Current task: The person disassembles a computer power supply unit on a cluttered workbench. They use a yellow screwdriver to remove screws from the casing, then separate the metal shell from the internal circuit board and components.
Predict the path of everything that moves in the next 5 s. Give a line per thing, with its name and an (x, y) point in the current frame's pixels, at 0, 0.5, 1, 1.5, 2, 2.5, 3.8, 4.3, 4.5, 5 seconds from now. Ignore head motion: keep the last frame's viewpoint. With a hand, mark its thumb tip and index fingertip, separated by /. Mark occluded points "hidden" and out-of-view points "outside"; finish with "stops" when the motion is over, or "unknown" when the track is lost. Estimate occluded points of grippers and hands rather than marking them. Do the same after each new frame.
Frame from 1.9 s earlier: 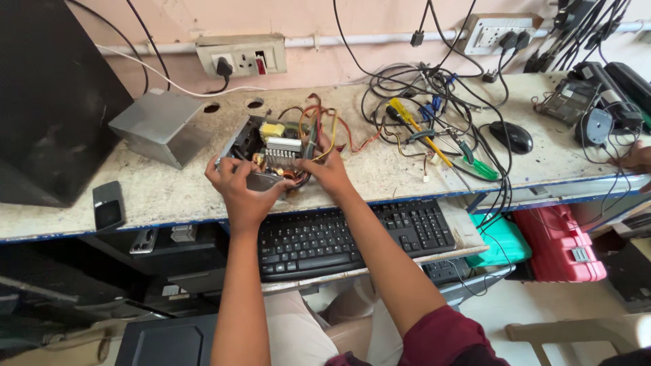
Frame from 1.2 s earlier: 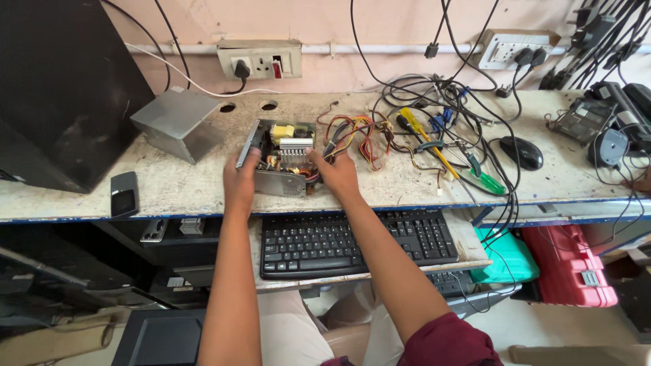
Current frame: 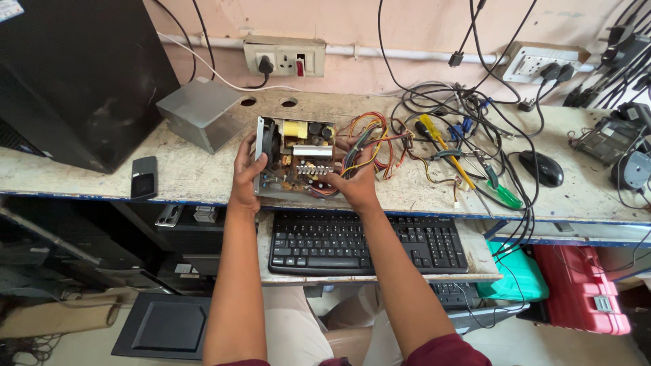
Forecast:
open power supply unit with wires: (299, 160) (299, 159) (301, 160) (301, 158) (300, 162) (296, 171) (299, 152) (321, 154) (326, 157) (313, 147)
left hand: (266, 156)/(262, 130) (266, 157)/(262, 131) (262, 152)/(263, 134) (264, 154)/(263, 137) (265, 155)/(270, 133) (263, 171)/(261, 132) (307, 174)/(257, 137) (328, 180)/(317, 174) (301, 167)/(297, 161) (304, 148)/(285, 130)
right hand: (324, 177)/(346, 143) (322, 178)/(344, 139) (329, 171)/(353, 144) (328, 170)/(352, 143) (325, 173)/(349, 139) (321, 187)/(346, 144) (338, 157)/(358, 143) (331, 181)/(348, 150) (316, 195)/(369, 153) (332, 174)/(354, 144)

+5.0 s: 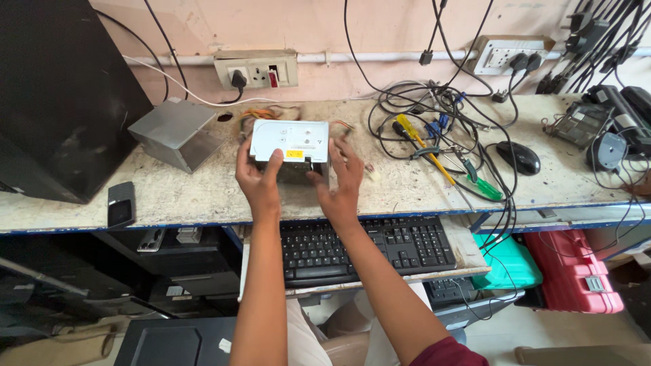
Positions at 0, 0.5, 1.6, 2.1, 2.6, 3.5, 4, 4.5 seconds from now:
long yellow screwdriver: (429, 154) (429, 154) (430, 142) (411, 141) (379, 178) (352, 254) (360, 245) (355, 243)
left hand: (280, 152)/(259, 135) (312, 170)/(281, 161) (292, 162)/(288, 158) (298, 166)/(293, 160) (301, 167)/(295, 162) (306, 176)/(299, 169) stops
right hand: (312, 175)/(331, 143) (341, 174)/(347, 146) (448, 162)/(444, 169) (411, 156)/(403, 151) (402, 186)/(398, 162) (353, 230)/(348, 216) (362, 216)/(341, 217) (346, 227)/(350, 215)

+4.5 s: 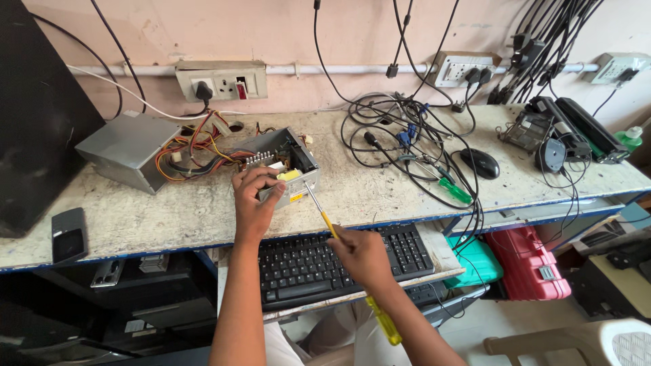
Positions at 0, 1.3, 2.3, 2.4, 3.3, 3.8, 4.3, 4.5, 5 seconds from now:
long yellow screwdriver: (351, 259) (353, 263) (356, 264) (356, 264) (363, 260) (352, 264) (364, 260) (354, 267) (366, 260)
right hand: (331, 241)/(333, 228) (338, 232)/(322, 232) (335, 230)/(328, 235) (339, 230)/(325, 233) (346, 226)/(328, 229) (326, 236)/(326, 226) (342, 222)/(327, 226) (325, 231)/(320, 225) (340, 215)/(325, 221)

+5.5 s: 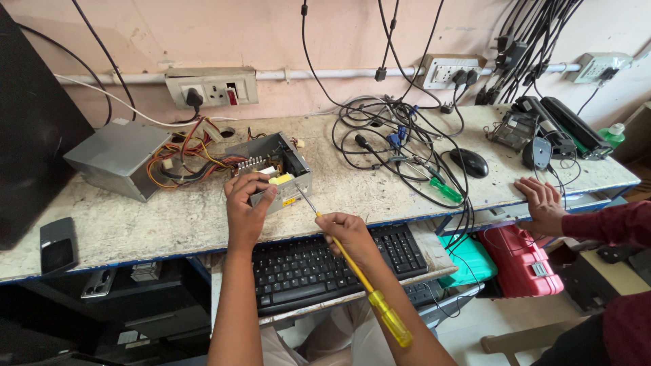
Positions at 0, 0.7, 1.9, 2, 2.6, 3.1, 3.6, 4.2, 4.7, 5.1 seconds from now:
long yellow screwdriver: (352, 264) (345, 270) (365, 244) (367, 242) (368, 244) (370, 247) (366, 261) (359, 266) (351, 264) (349, 261)
left hand: (277, 190)/(273, 190) (277, 191)/(273, 189) (381, 272)/(390, 253) (383, 265)/(393, 249) (380, 258)/(386, 245) (369, 255)/(379, 241) (370, 274)/(376, 262) (364, 280)/(369, 271) (357, 276)/(362, 265) (353, 273)/(358, 263)
right hand: (318, 220)/(319, 226) (309, 226)/(318, 223) (317, 197)/(304, 203) (319, 196)/(305, 203) (319, 197)/(305, 201) (321, 199)/(305, 196) (325, 182)/(308, 190) (322, 188)/(310, 180) (315, 201)/(314, 199) (312, 202)/(310, 202)

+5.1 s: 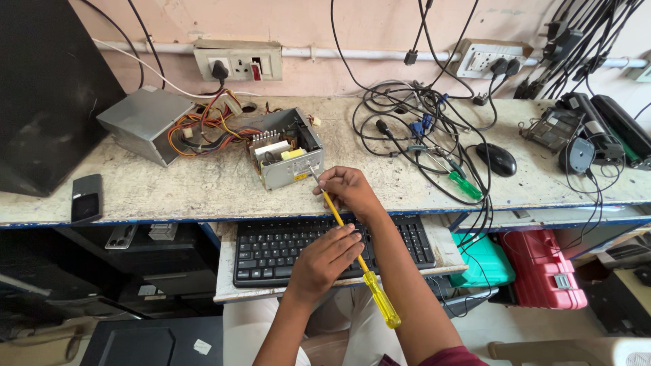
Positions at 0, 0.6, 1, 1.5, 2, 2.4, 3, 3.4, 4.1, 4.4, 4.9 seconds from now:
long yellow screwdriver: (352, 243) (356, 243) (357, 243) (358, 240) (362, 238) (359, 241) (356, 249) (355, 258) (336, 252) stops
left hand: (353, 255)/(359, 246) (354, 247)/(358, 240) (357, 247)/(362, 237) (353, 246)/(359, 235) (354, 243)/(363, 230) (357, 246)/(369, 231) (352, 252)/(359, 243) (354, 259)/(360, 251) (337, 256)/(338, 249) (336, 256)/(339, 249) (336, 259)/(346, 244)
right hand: (322, 182)/(321, 182) (321, 182)/(322, 178) (315, 179)/(320, 194) (316, 175)/(317, 189) (317, 175)/(318, 178) (316, 175)/(316, 184) (317, 181)/(313, 166) (322, 174)/(321, 169) (299, 185)/(304, 198) (296, 184)/(302, 197) (294, 182)/(299, 196)

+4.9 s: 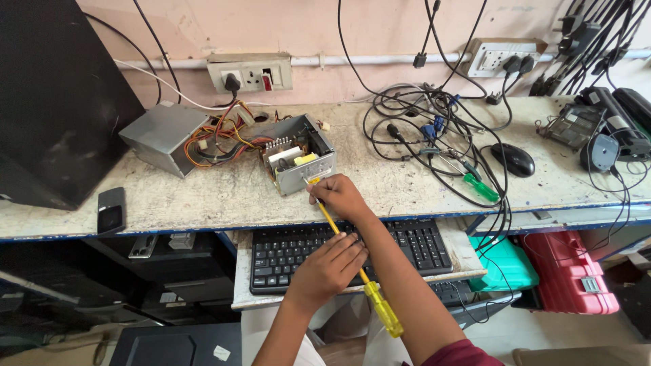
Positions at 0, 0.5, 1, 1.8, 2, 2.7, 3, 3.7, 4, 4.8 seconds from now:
long yellow screwdriver: (351, 254) (347, 252) (356, 248) (358, 246) (358, 246) (354, 250) (353, 249) (349, 252) (350, 252) (362, 243)
left hand: (352, 264)/(362, 250) (345, 270)/(355, 253) (350, 257)/(355, 248) (347, 248)/(356, 234) (347, 248)/(355, 235) (345, 252)/(351, 241) (345, 251)/(353, 240) (343, 249)/(347, 241) (339, 254)/(350, 239) (348, 243)/(358, 229)

